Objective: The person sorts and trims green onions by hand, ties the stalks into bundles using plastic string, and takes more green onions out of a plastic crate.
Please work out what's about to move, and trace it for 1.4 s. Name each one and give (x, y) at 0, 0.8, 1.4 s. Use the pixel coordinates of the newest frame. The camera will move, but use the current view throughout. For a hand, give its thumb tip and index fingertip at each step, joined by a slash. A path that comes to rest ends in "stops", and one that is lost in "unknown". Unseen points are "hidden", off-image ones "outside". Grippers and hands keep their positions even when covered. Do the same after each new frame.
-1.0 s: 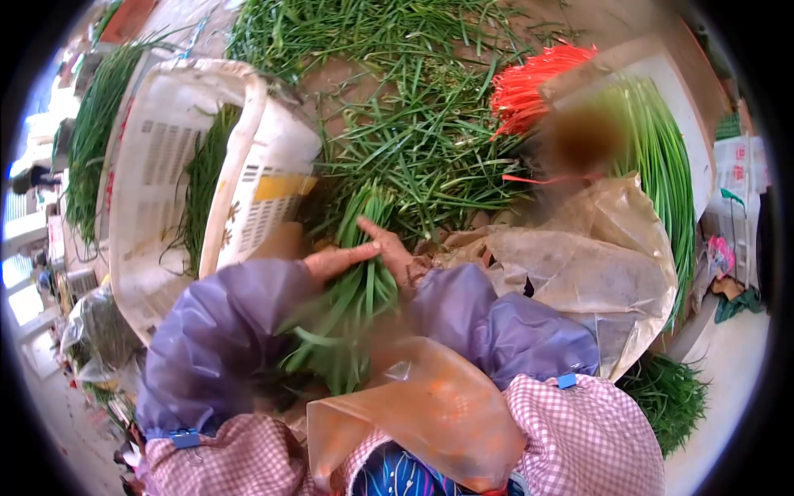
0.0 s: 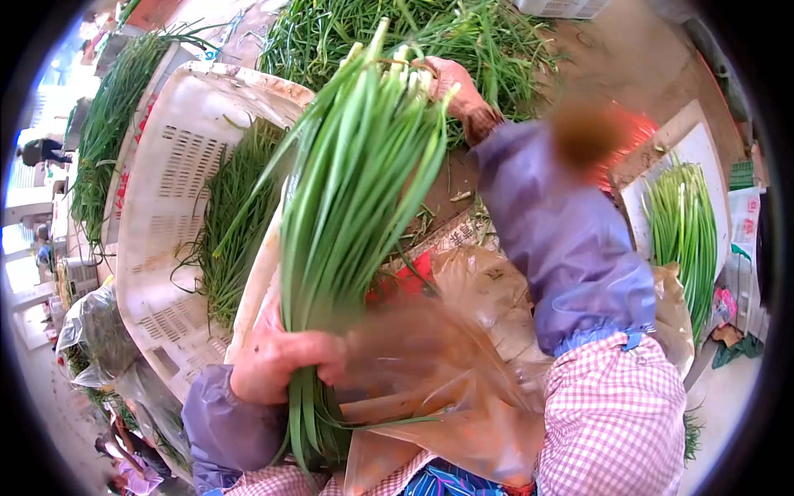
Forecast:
bunch of green onions: (347, 211) (313, 372) (311, 387)
left hand: (344, 350)/(348, 307) (310, 479)/(297, 449) (317, 479)/(311, 452)
right hand: (422, 81)/(420, 74) (481, 155)/(465, 201) (456, 266)/(455, 267)

